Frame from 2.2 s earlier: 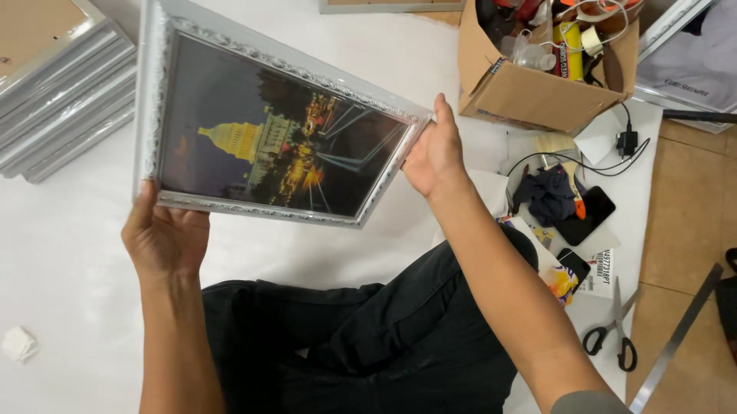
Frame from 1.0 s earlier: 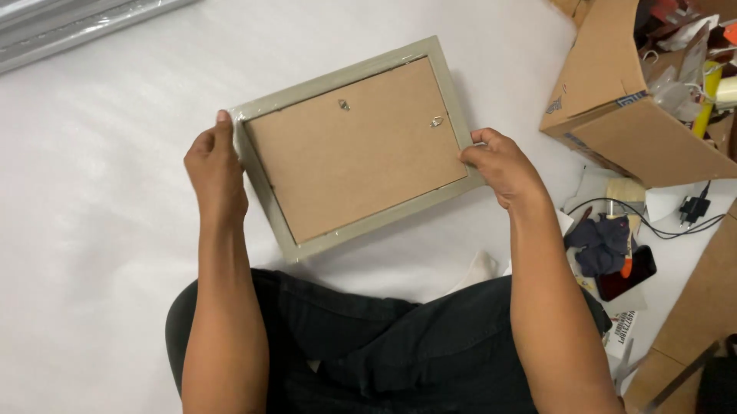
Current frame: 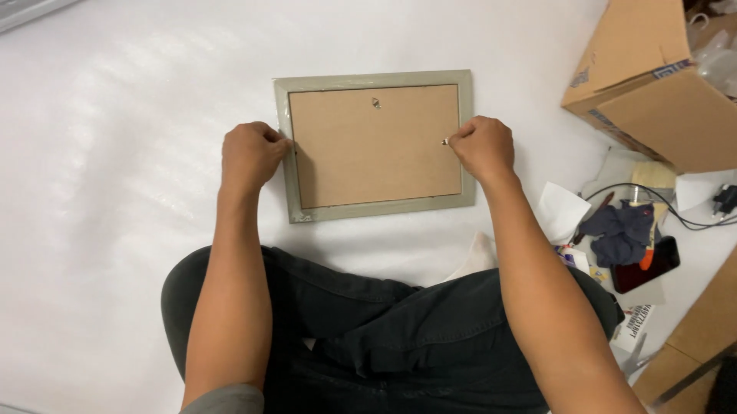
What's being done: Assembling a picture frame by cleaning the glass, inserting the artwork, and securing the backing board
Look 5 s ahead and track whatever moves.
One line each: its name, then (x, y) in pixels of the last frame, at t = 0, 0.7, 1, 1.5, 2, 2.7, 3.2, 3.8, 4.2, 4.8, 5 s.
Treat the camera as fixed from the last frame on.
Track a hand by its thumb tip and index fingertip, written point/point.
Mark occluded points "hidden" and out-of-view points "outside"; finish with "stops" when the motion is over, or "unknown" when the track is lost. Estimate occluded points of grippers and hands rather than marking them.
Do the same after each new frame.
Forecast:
brown backing board: (375, 146) (375, 146) (375, 146) (375, 146) (375, 146) (375, 146) (378, 139) (383, 135) (427, 119) (148, 62) (106, 98)
left hand: (288, 147)/(279, 145) (307, 155)/(280, 149) (313, 154)/(281, 147) (302, 157)/(279, 146) (295, 158)/(275, 145) (301, 156)/(274, 148) (301, 158)/(276, 144) (287, 164)/(275, 145) (297, 103)/(288, 120) (67, 135)/(80, 116) (42, 170)/(56, 154)
right hand: (460, 144)/(459, 139) (458, 145)/(459, 144) (462, 143)/(459, 142) (462, 138)/(456, 140) (483, 132)/(481, 127) (471, 134)/(473, 147) (461, 141)/(460, 144) (466, 118)/(481, 108) (527, 99)/(524, 95) (499, 98)/(489, 95) (495, 99)/(487, 99)

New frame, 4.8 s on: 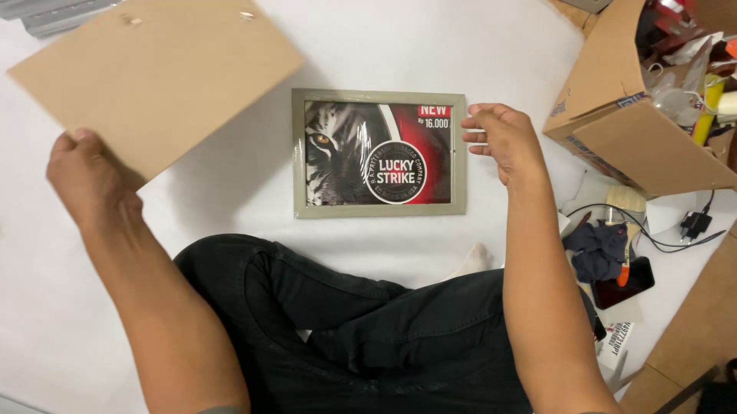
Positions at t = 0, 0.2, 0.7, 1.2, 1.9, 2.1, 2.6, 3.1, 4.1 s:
brown backing board: (159, 78) (118, 111) (125, 128) stops
clear plastic film: (357, 144) (357, 144) (357, 144) (357, 144) (365, 115) (371, 79) (359, 48) stops
left hand: (82, 139)/(95, 124) (53, 173)/(67, 160) (369, 160)/(354, 115) (372, 200)/(361, 181) (379, 130)/(368, 124) (368, 60)/(359, 68) (355, 147)/(322, 109) (365, 192)/(332, 155) (385, 131)/(354, 65)
right hand: (477, 112)/(470, 111) (474, 114)/(467, 115) (434, 158)/(441, 141) (424, 158)/(429, 146) (411, 166)/(409, 163) (401, 164)/(399, 148) (385, 175)/(419, 151) (397, 189)/(426, 167) (394, 178)/(413, 173)

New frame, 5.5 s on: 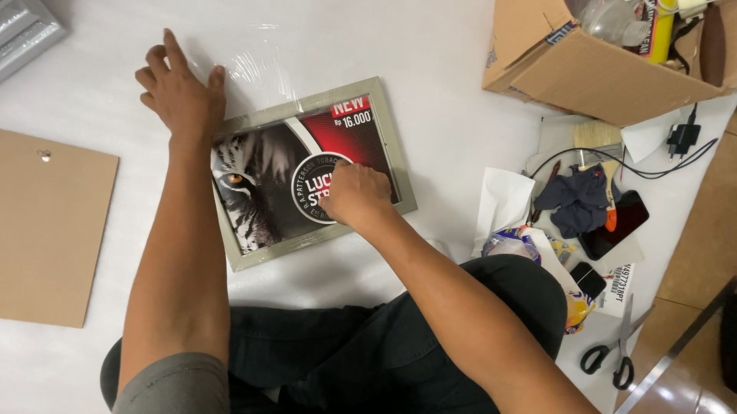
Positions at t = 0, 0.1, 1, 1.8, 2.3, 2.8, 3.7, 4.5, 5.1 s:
Lucky Strike printed card: (306, 171) (306, 171) (306, 171) (306, 171) (320, 184) (328, 186) (46, 129) (30, 194) (18, 188)
white tissue: (504, 204) (504, 204) (504, 204) (504, 204) (504, 204) (504, 204) (504, 204) (504, 204) (559, 155)
left hand: (216, 69)/(166, 32) (219, 70)/(183, 40) (196, 47)/(180, 47) (340, 267)/(263, 247) (334, 269)/(268, 239) (344, 280)/(271, 250) (13, 247)/(4, 234) (54, 219)/(14, 216) (145, 224)/(89, 195)
right hand: (325, 203)/(349, 183) (326, 203)/(349, 183) (325, 204)/(350, 188) (342, 259)/(389, 201) (353, 259)/(393, 196) (381, 223)/(372, 196) (309, 237)/(306, 175) (553, 195)/(561, 198) (657, 206)/(648, 194)

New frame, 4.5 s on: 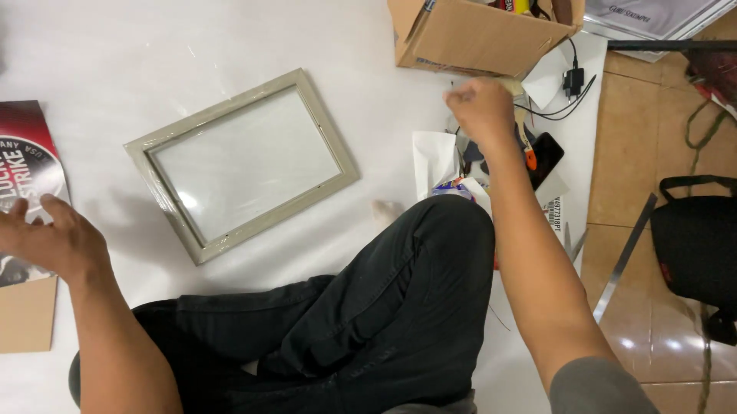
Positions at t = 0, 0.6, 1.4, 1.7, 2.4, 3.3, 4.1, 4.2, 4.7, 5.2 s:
white tissue: (435, 162) (454, 76) (243, 138) (243, 137) (239, 131) (264, 137) (271, 132) (269, 132) (307, 158) (314, 166)
left hand: (42, 197)/(8, 193) (126, 156)/(78, 131) (194, 122)/(199, 117) (175, 119)/(181, 116) (162, 121)/(164, 119) (155, 157)/(163, 146) (191, 161)/(182, 117) (188, 160)/(177, 119) (229, 172)/(242, 155) (256, 174)/(262, 171)
right hand: (448, 98)/(457, 102) (485, 56)/(482, 53) (228, 138)/(236, 117) (244, 109)/(236, 109) (254, 107)/(250, 97) (297, 98)/(290, 88) (295, 92)/(286, 87) (293, 92)/(279, 86) (289, 126)/(274, 123) (295, 128)/(284, 128)

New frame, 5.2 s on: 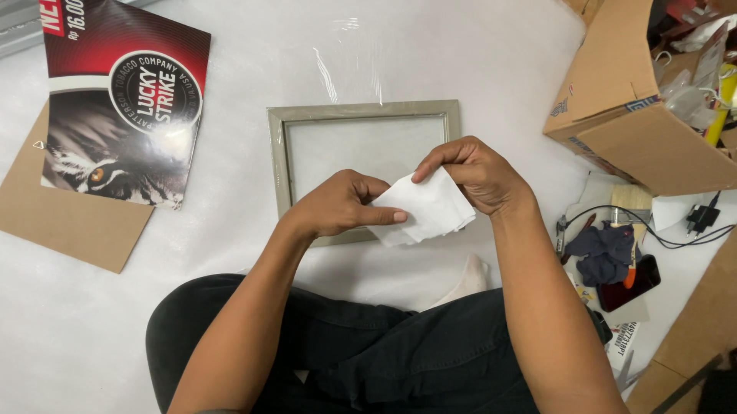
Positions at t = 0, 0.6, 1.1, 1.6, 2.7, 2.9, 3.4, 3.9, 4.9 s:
white tissue: (420, 208) (381, 152) (393, 163) (392, 170) (396, 165) (396, 162) (394, 173) (392, 173) (407, 141)
left hand: (397, 221)/(397, 214) (375, 150)/(374, 156) (368, 160)/(375, 150) (358, 161)/(373, 158) (356, 141)/(372, 151) (371, 156)/(372, 160) (362, 167)/(373, 160) (351, 156)/(363, 143) (366, 164)/(369, 163)
right hand: (437, 178)/(427, 173) (410, 147)/(397, 153) (409, 158)/(405, 142) (407, 171)/(403, 159) (409, 161)/(408, 145) (411, 161)/(411, 145) (411, 167)/(409, 158) (415, 180)/(412, 174) (404, 140)/(408, 141)

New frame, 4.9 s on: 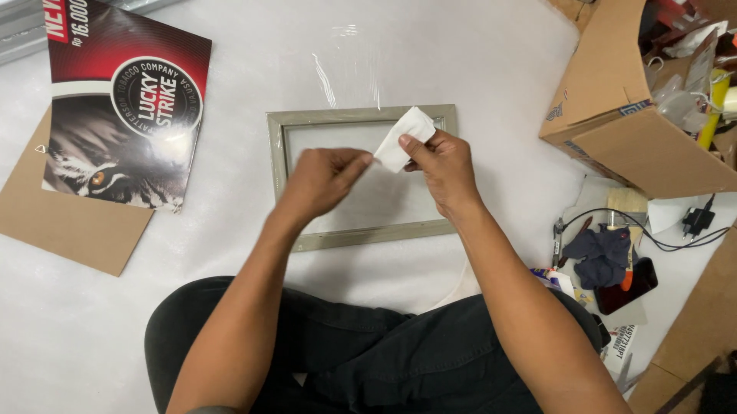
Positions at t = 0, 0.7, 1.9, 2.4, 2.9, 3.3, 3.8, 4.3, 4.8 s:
white tissue: (404, 139) (330, 191) (315, 222) (386, 211) (386, 211) (386, 211) (386, 211) (358, 211) (431, 200)
left hand: (364, 161)/(366, 161) (293, 175)/(269, 148) (295, 171)/(267, 129) (290, 173)/(266, 130) (285, 171)/(260, 126) (288, 172)/(263, 124) (287, 175)/(260, 129) (272, 167)/(254, 133) (278, 166)/(260, 129)
right hand: (401, 139)/(405, 140) (311, 226)/(317, 190) (284, 255)/(308, 218) (399, 226)/(403, 184) (441, 212)/(472, 193) (514, 172)/(520, 182) (419, 191)/(412, 184) (320, 238)/(352, 208) (392, 207)/(433, 196)

